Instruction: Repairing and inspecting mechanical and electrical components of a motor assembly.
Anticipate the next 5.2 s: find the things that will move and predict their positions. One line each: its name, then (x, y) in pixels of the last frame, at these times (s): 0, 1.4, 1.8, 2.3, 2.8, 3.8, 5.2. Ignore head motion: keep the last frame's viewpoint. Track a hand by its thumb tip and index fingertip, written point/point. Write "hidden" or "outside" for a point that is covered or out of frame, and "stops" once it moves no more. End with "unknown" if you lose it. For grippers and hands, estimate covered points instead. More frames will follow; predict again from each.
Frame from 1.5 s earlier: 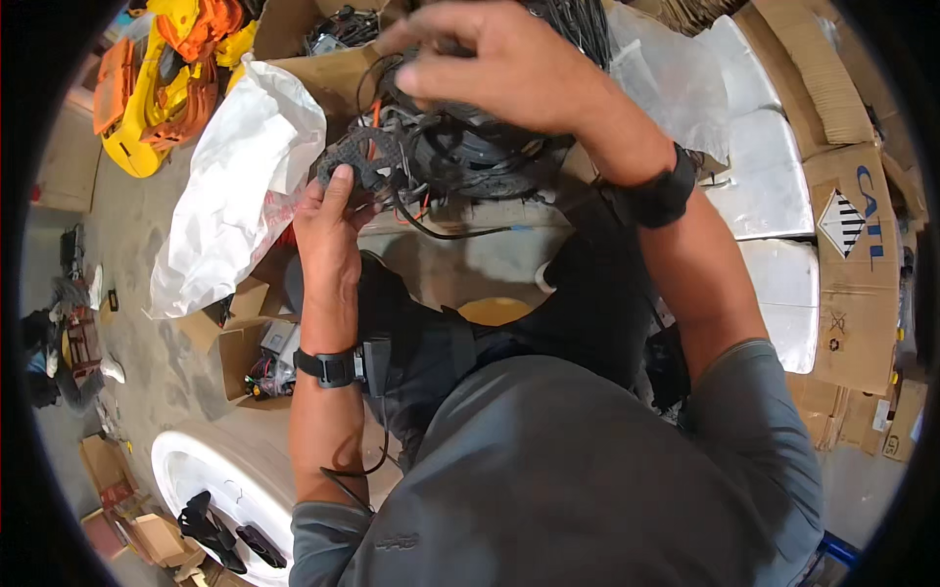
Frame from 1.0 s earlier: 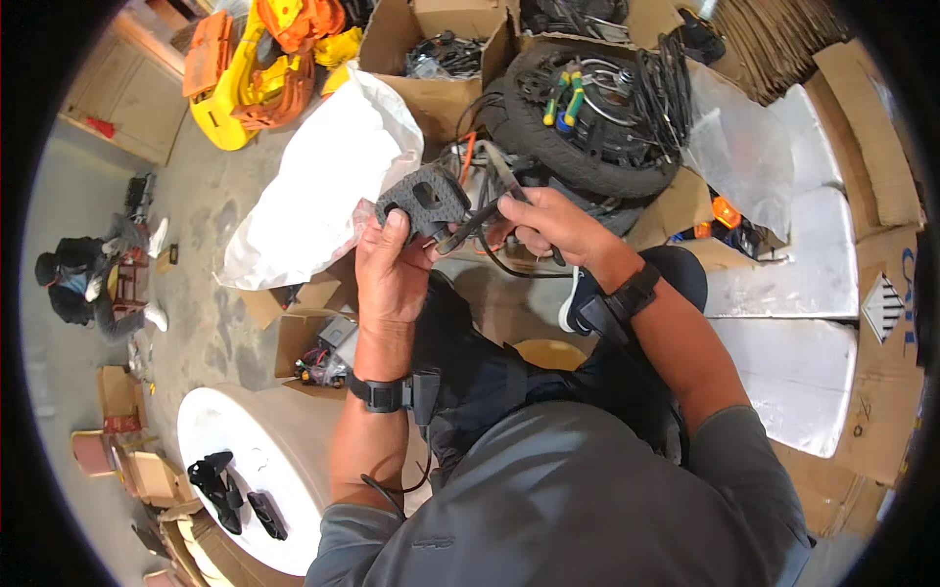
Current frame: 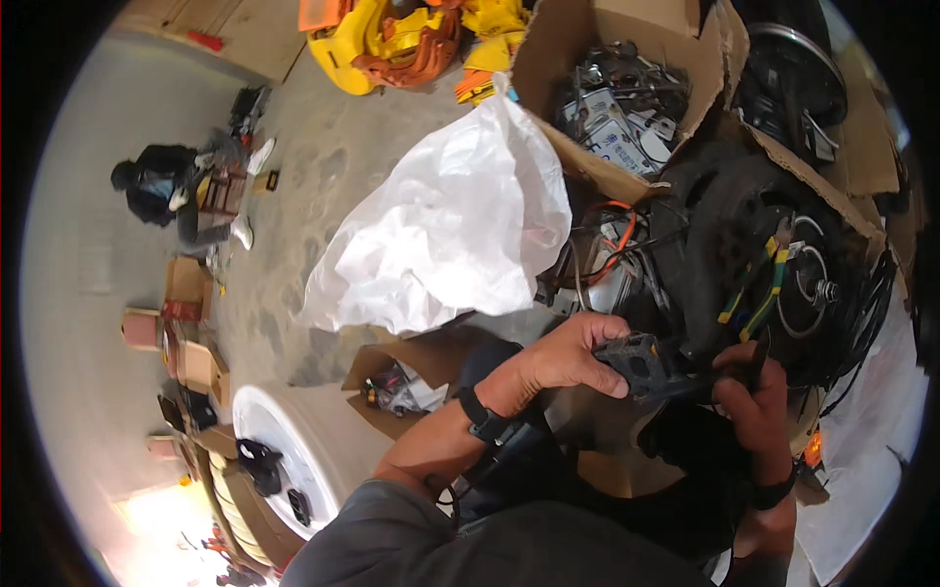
black pedal with crank arm: (649, 367) (584, 368) (558, 344) (568, 361) (566, 351) (576, 334) (573, 327)
small steel knife: (761, 352) (650, 330) (625, 327) (646, 330) (668, 333) (676, 331) hidden
left hand: (624, 392)/(639, 359) (558, 336)/(572, 327) (508, 326)/(539, 302) (558, 356)/(557, 331) (551, 366)/(546, 320) (557, 346)/(547, 292) (496, 319)/(557, 307)
right hand: (720, 391)/(721, 367) (638, 378)/(644, 358) (622, 384)/(625, 356) (638, 392)/(637, 367) (638, 385)/(641, 362) (645, 374)/(646, 356) (648, 374)/(646, 355)

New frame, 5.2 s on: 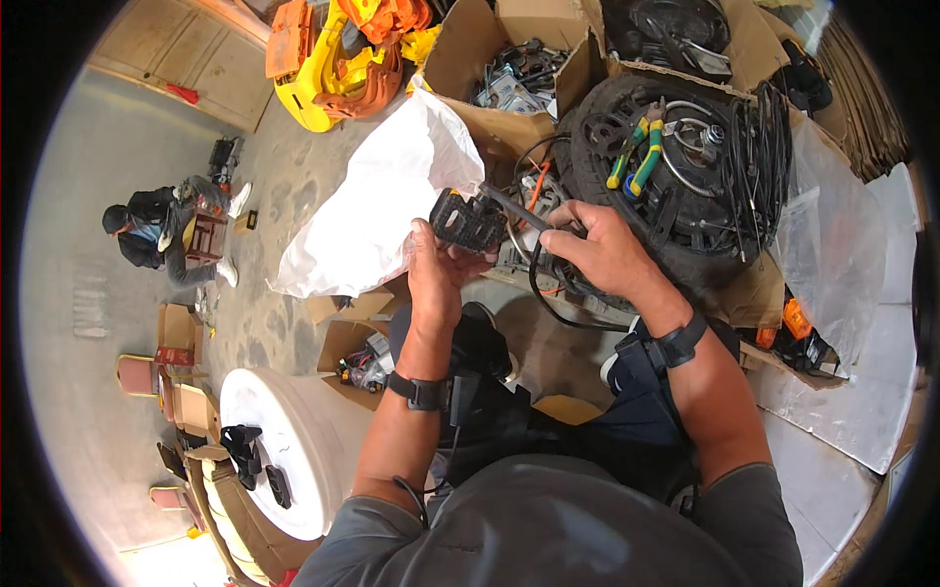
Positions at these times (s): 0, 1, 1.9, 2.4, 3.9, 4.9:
black pedal with crank arm: (476, 219) (473, 232) (470, 230) (482, 219) (496, 227) (497, 235)
small steel knife: hidden (566, 205) hidden hidden (590, 226) (588, 226)
left hand: (414, 223)/(470, 220) (456, 223)/(454, 205) (452, 225)/(445, 203) (466, 224)/(456, 198) (493, 217)/(476, 200) (483, 228)/(474, 209)
right hand: (550, 240)/(550, 233) (546, 249)/(551, 239) (542, 251)/(546, 243) (554, 241)/(554, 235) (567, 252)/(566, 246) (568, 262)/(561, 253)

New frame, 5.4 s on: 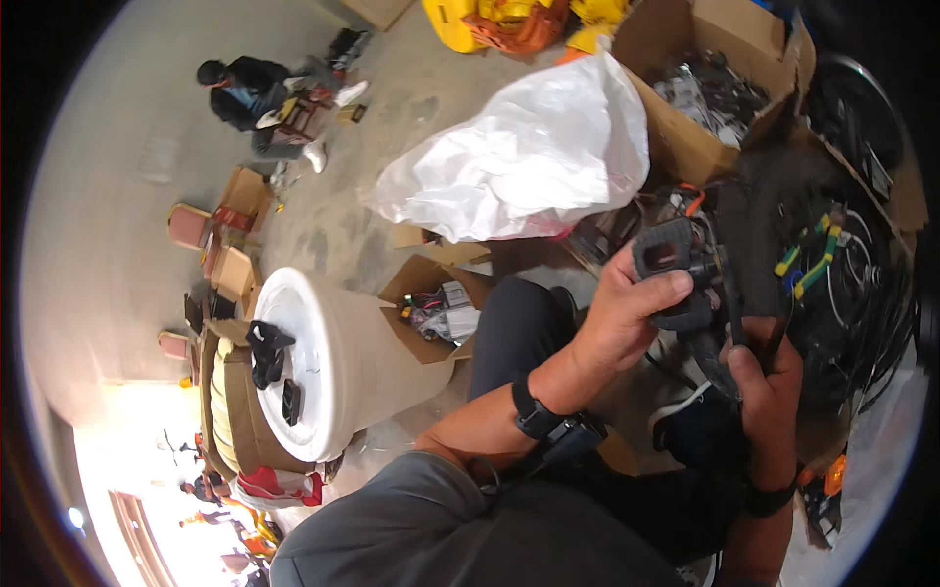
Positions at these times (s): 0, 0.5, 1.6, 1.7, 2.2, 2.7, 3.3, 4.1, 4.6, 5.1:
black pedal with crank arm: (684, 276) (667, 237) (844, 215) (856, 215) (846, 208) (835, 200) (821, 200) (827, 209) stops
black toothed sprocket: (784, 220) (784, 220) (784, 220) (784, 220) (781, 202) (761, 201) (748, 214) (708, 220) (681, 216) (657, 191)
small steel knife: (775, 335) (766, 261) (872, 276) (880, 280) (871, 263) (860, 246) (845, 226) (795, 227) (744, 192) (705, 215)
left hand: (683, 274)/(684, 236) (620, 206)/(648, 189) (781, 232)/(772, 232) (783, 249)/(773, 245) (774, 205)/(759, 180) (752, 200)/(742, 177) (734, 202)/(733, 173) (676, 206)/(686, 196) (670, 219)/(677, 194) (645, 190)/(650, 173)
right hand: (733, 353)/(735, 330) (750, 304)/(757, 266) (843, 271)/(842, 256) (850, 270)/(849, 259) (845, 255)/(839, 252) (832, 237)/(829, 232) (821, 244)/(833, 223) (771, 246)/(773, 224) (716, 216)/(715, 199) (717, 243)/(717, 226)

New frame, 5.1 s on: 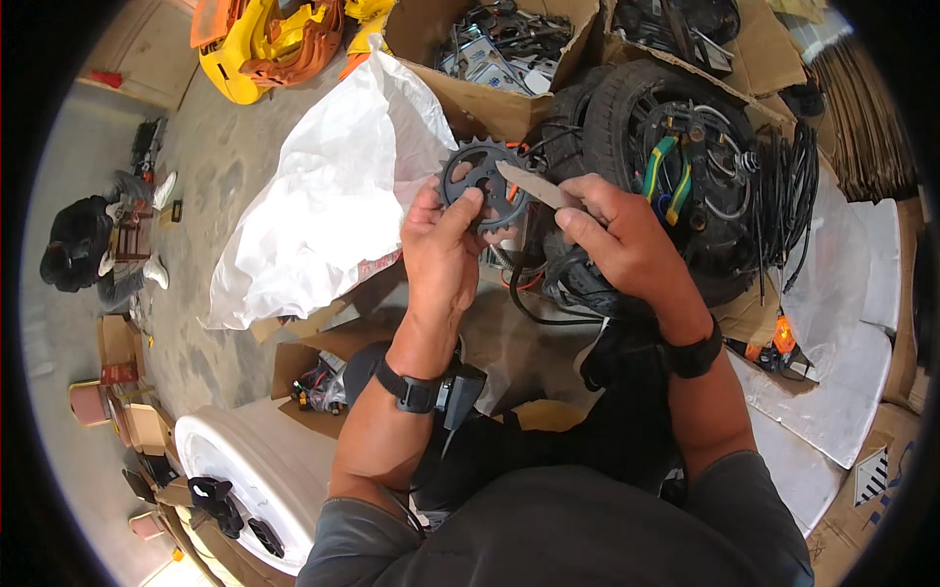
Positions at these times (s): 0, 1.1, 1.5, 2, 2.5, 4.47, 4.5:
small steel knife: (546, 191) (546, 211) (545, 212) (535, 199) (547, 195) (530, 220) (530, 219)
left hand: (471, 191)/(471, 169) (513, 199)/(489, 172) (509, 196)/(482, 174) (499, 197)/(469, 177) (496, 213)/(475, 163) (502, 205)/(470, 162) (502, 205)/(471, 162)
right hand: (570, 216)/(563, 195) (567, 234)/(566, 226) (560, 238)/(562, 226) (559, 232)/(561, 221) (568, 222)/(561, 197) (550, 239)/(542, 231) (551, 239)/(542, 232)

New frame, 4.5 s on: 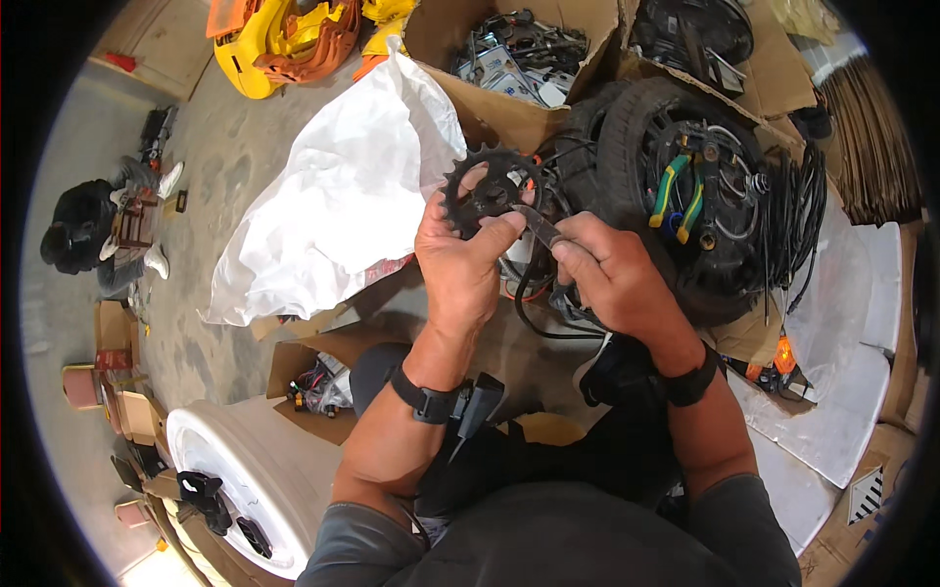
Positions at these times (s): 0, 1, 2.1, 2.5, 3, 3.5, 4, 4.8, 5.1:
black toothed sprocket: (492, 195) (507, 190) (505, 192) (508, 185) (517, 197) (530, 229) (517, 209) (529, 216) (528, 210)
small steel knife: (543, 230) (556, 217) (553, 217) (543, 229) (545, 233) (550, 247) (586, 197) (580, 190) (582, 187)
left hand: (517, 215)/(487, 169) (496, 206)/(493, 169) (472, 198)/(489, 172) (457, 190)/(493, 163) (471, 195)/(504, 179) (495, 204)/(521, 200) (484, 197)/(509, 188) (522, 226)/(519, 184) (520, 226)/(518, 179)
right hand: (564, 252)/(554, 244) (574, 240)/(568, 234) (572, 238)/(560, 236) (563, 248)/(561, 245) (565, 252)/(566, 248) (572, 260)/(570, 260) (582, 232)/(583, 224) (577, 220)/(570, 205) (593, 208)/(573, 200)

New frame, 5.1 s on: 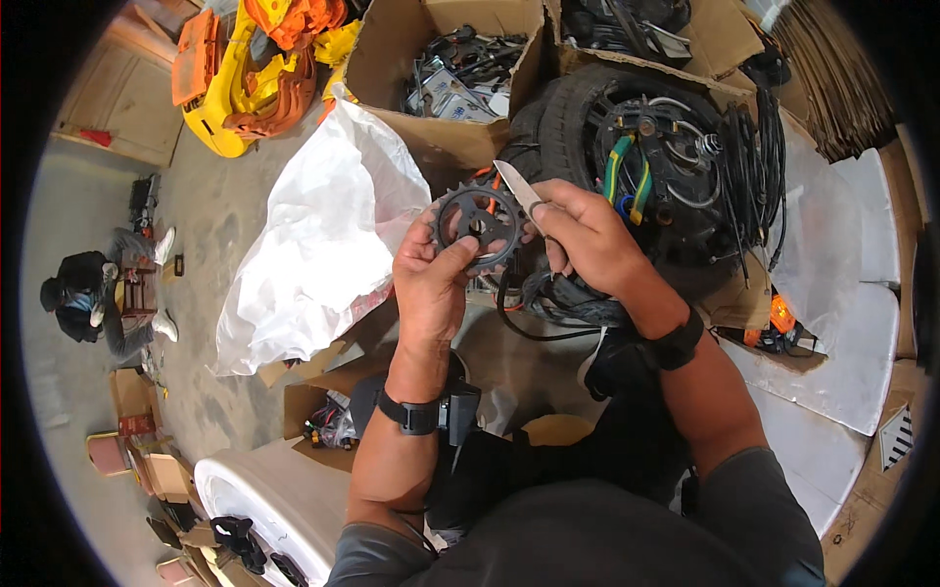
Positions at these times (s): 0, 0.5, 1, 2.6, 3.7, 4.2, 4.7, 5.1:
black toothed sprocket: (477, 226) (491, 229) (494, 205) (481, 232) (482, 236) (505, 216) (488, 213) (465, 206)
small steel knife: (524, 194) (532, 186) (545, 178) (547, 187) (544, 176) (563, 171) (552, 175) (538, 174)
left hand: (472, 243)/(463, 199) (481, 245)/(477, 201) (470, 238)/(469, 219) (490, 256)/(443, 197) (482, 261)/(452, 202) (469, 243)/(471, 213) (474, 243)/(471, 212) (454, 233)/(447, 207)
right hand: (538, 211)/(520, 207) (530, 221)/(526, 210) (540, 212)/(532, 196) (526, 236)/(522, 182) (525, 220)/(522, 193) (538, 200)/(531, 187) (532, 200)/(520, 189) (543, 193)/(518, 192)

